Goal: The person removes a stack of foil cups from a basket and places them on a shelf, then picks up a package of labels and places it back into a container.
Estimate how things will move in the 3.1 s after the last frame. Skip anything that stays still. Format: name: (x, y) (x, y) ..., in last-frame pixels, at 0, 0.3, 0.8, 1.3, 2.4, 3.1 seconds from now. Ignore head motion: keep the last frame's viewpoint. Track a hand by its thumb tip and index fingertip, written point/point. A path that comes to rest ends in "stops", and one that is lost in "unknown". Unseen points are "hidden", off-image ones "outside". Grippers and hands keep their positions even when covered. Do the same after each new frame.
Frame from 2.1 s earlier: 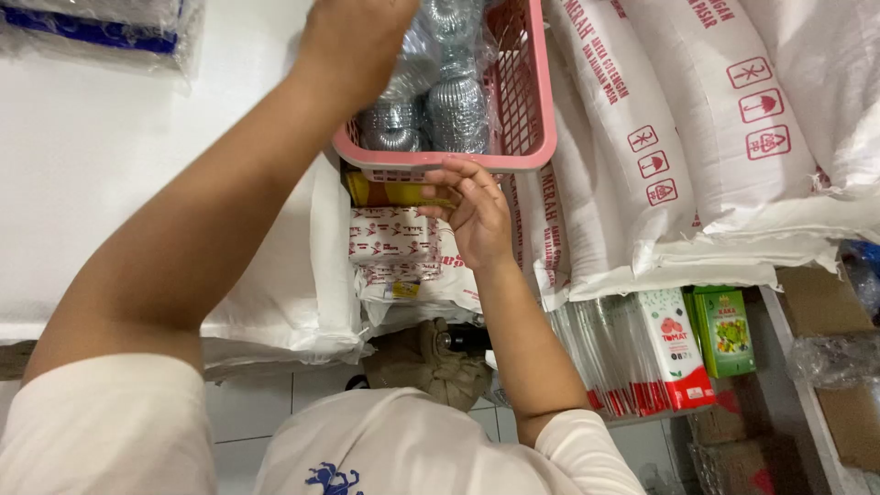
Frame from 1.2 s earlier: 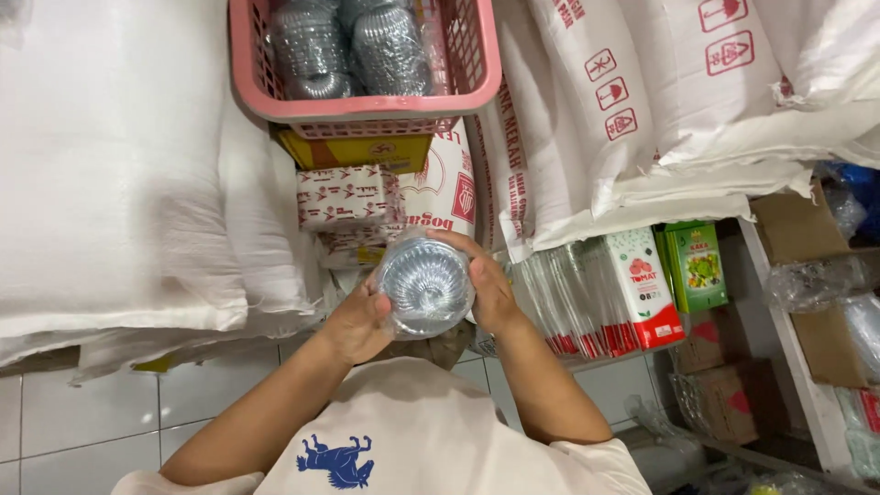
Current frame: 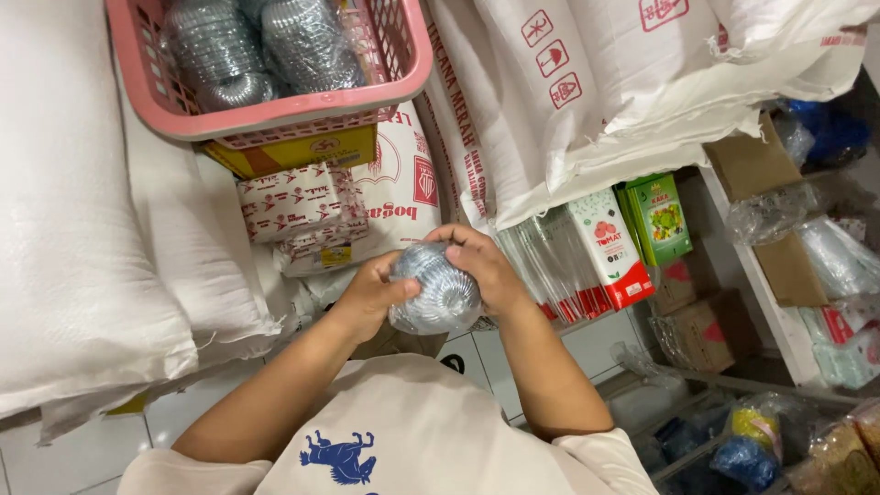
plastic-wrapped stack of foil cups: (435, 289) (451, 282) (552, 318) (621, 350) (676, 307) (834, 243)
left hand: (413, 283)/(427, 258) (423, 264)/(431, 239) (542, 282)/(546, 284) (609, 315)/(616, 322) (678, 275)/(665, 280) (794, 222)/(790, 233)
right hand: (451, 250)/(429, 246) (494, 249)/(482, 247) (578, 274)/(558, 267) (696, 319)/(690, 303) (689, 272)/(679, 259) (857, 263)/outside

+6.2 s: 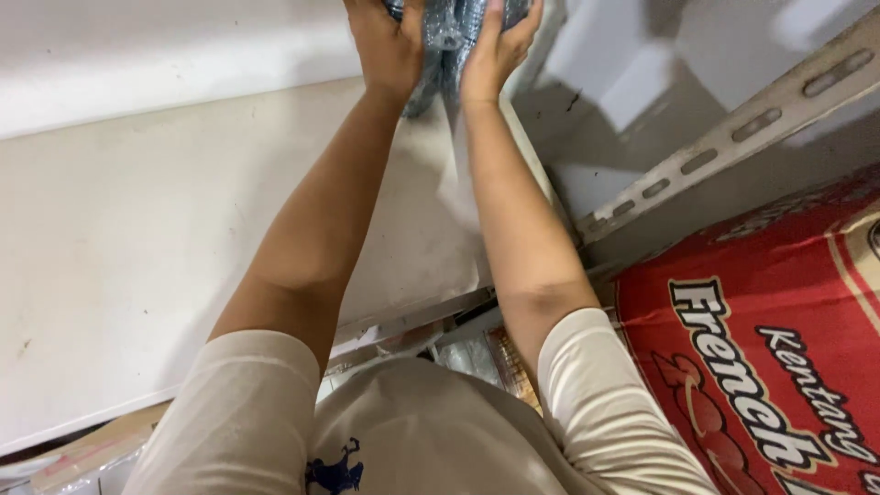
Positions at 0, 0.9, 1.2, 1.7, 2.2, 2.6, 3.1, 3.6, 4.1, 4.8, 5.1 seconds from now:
plastic-wrapped stack of foil cups: (443, 25) (405, 53) (405, 53) (405, 53) hidden hidden hidden hidden hidden hidden hidden
left hand: outside (309, 191)/(284, 108) (152, 464)/(158, 350) outside outside outside outside outside outside outside outside
right hand: outside (554, 106)/(560, 41) (398, 287)/(362, 203) outside/(274, 422) outside outside outside outside outside outside outside

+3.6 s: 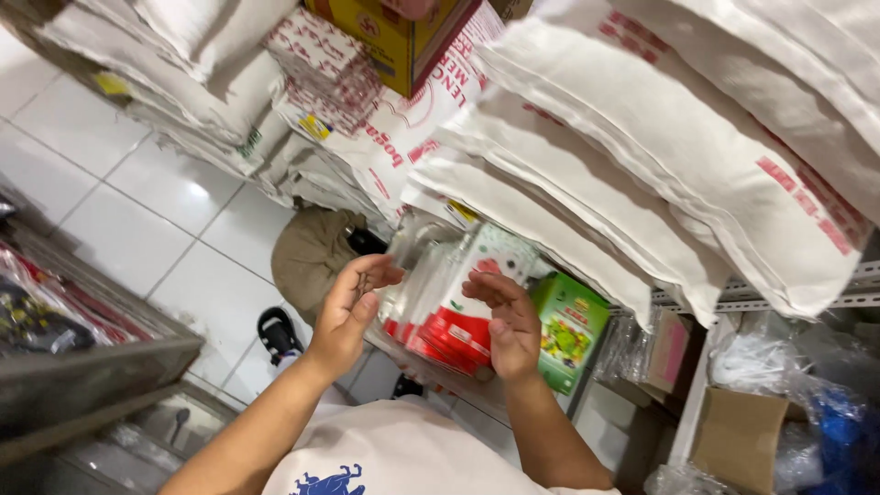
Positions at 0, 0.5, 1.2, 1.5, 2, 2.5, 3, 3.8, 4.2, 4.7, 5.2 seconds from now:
plastic-wrapped stack of foil cups: hidden outside outside outside outside outside (307, 59) (269, 89) (274, 96) (286, 111) (305, 164)
left hand: (373, 297)/(386, 258) (211, 130)/(254, 125) (259, 75)/(286, 71) outside outside outside outside (210, 54)/(268, 81) (216, 105)/(252, 88) (201, 57)/(285, 76) (243, 82)/(317, 140)
right hand: (497, 322)/(487, 278) (342, 193)/(346, 167) (361, 118)/(362, 95) (361, 25)/(367, 9) outside outside (336, 16)/(330, 8) (172, 29)/outside (168, 37)/outside (268, 64)/(300, 57) (294, 159)/(326, 148)

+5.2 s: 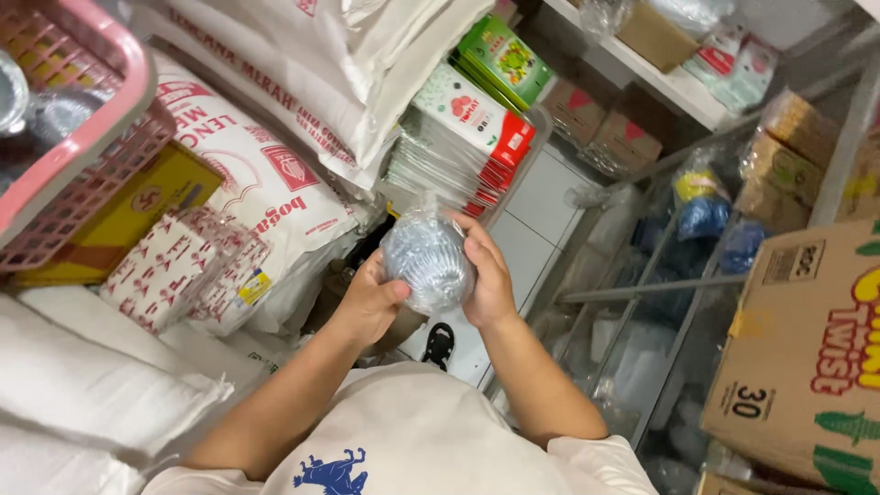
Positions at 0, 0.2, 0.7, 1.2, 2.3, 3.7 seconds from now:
plastic-wrapped stack of foil cups: (428, 261) (469, 296) (571, 309) (641, 288) (680, 78) outside
left hand: (400, 286)/(417, 242) (449, 285)/(471, 258) (541, 287)/(550, 282) (614, 262)/(611, 264) (653, 70)/(639, 79) outside
right hand: (474, 240)/(448, 220) (499, 264)/(481, 250) (605, 285)/(582, 267) (659, 256)/(633, 242) (711, 52)/(671, 54) outside

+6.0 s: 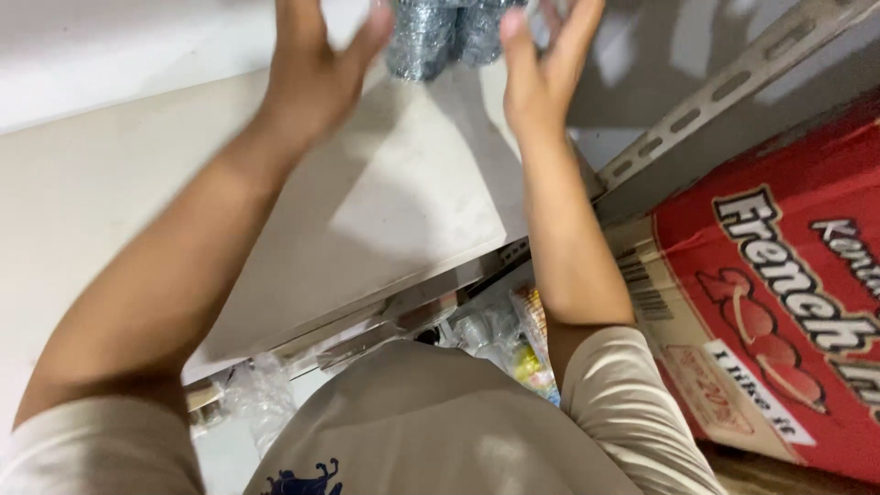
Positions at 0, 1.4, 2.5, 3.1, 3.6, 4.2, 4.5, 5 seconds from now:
left hand: (384, 71)/outside outside outside outside outside outside outside outside
right hand: (502, 45)/outside outside outside outside outside outside outside outside

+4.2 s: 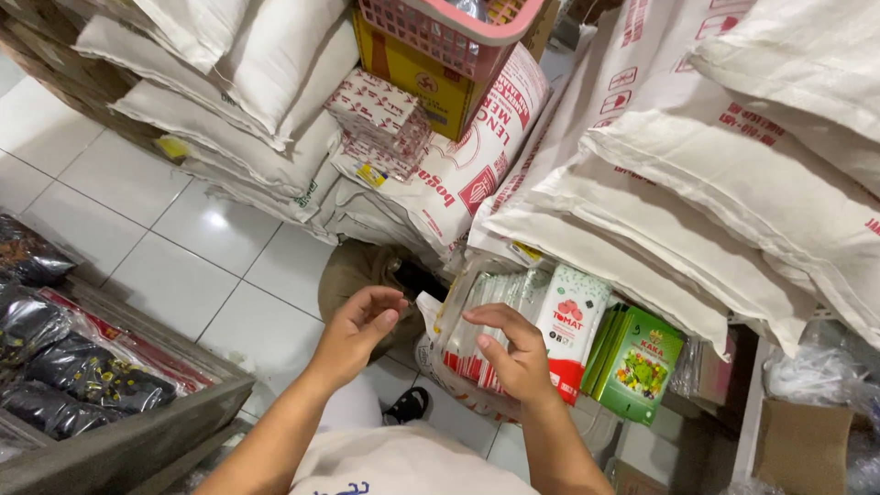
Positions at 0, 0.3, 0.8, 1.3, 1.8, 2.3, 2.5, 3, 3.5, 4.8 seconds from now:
plastic-wrapped stack of foil cups: outside outside outside outside outside (343, 77) (329, 133) (369, 195) (361, 214) (292, 102)
left hand: (392, 314)/(398, 298) (354, 241)/(363, 230) (326, 33)/(344, 34) outside outside (282, 67)/outside (239, 77)/(350, 72) (358, 155)/(381, 146) (312, 174)/(368, 188) (254, 72)/(311, 92)
right hand: (480, 340)/(470, 320) (438, 277)/(431, 258) (396, 83)/(401, 64) outside outside (376, 42)/(383, 24) (375, 88)/(375, 79) (409, 162)/(413, 144) (412, 166)/(404, 151) (274, 77)/(281, 34)

